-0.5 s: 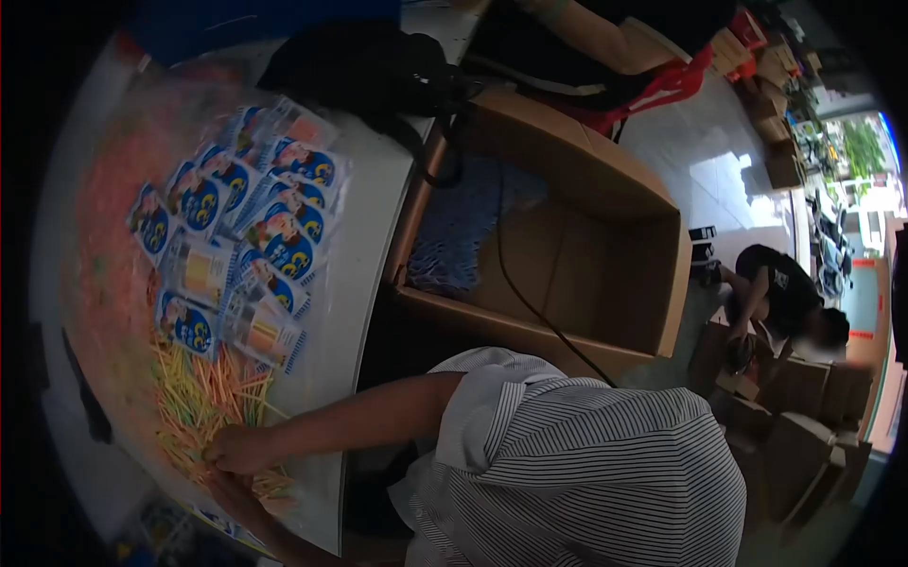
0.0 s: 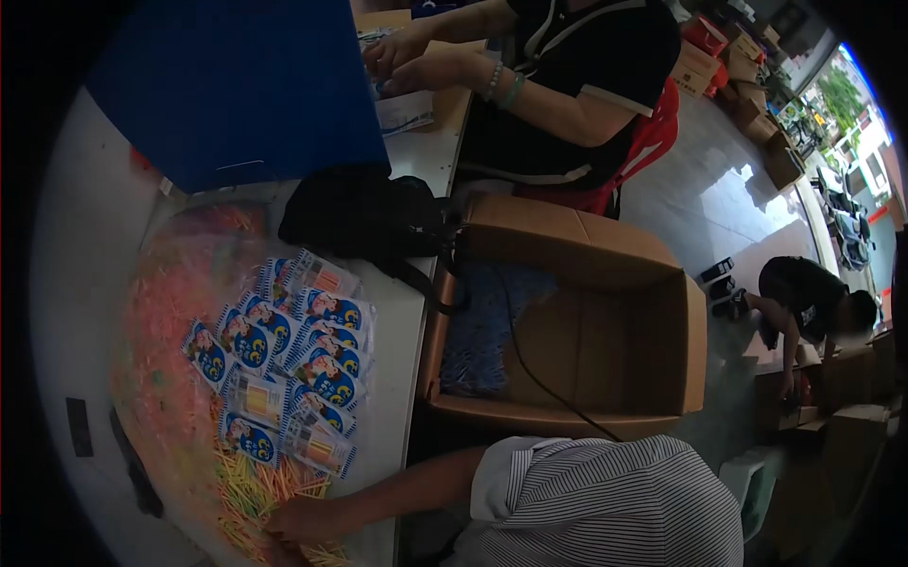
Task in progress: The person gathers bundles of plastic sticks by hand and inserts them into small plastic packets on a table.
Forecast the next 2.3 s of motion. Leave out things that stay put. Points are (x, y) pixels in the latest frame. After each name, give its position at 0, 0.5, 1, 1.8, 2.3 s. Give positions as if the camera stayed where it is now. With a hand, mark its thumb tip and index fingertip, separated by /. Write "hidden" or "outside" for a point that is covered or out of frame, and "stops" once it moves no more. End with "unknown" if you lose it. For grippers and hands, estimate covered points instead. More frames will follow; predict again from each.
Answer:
left hand: (265, 535)/(263, 531) (283, 566)/(289, 556) outside/(290, 566) stops
right hand: (293, 539)/(281, 532) (300, 536)/(296, 528) (253, 533)/(260, 522) outside/(281, 563) outside

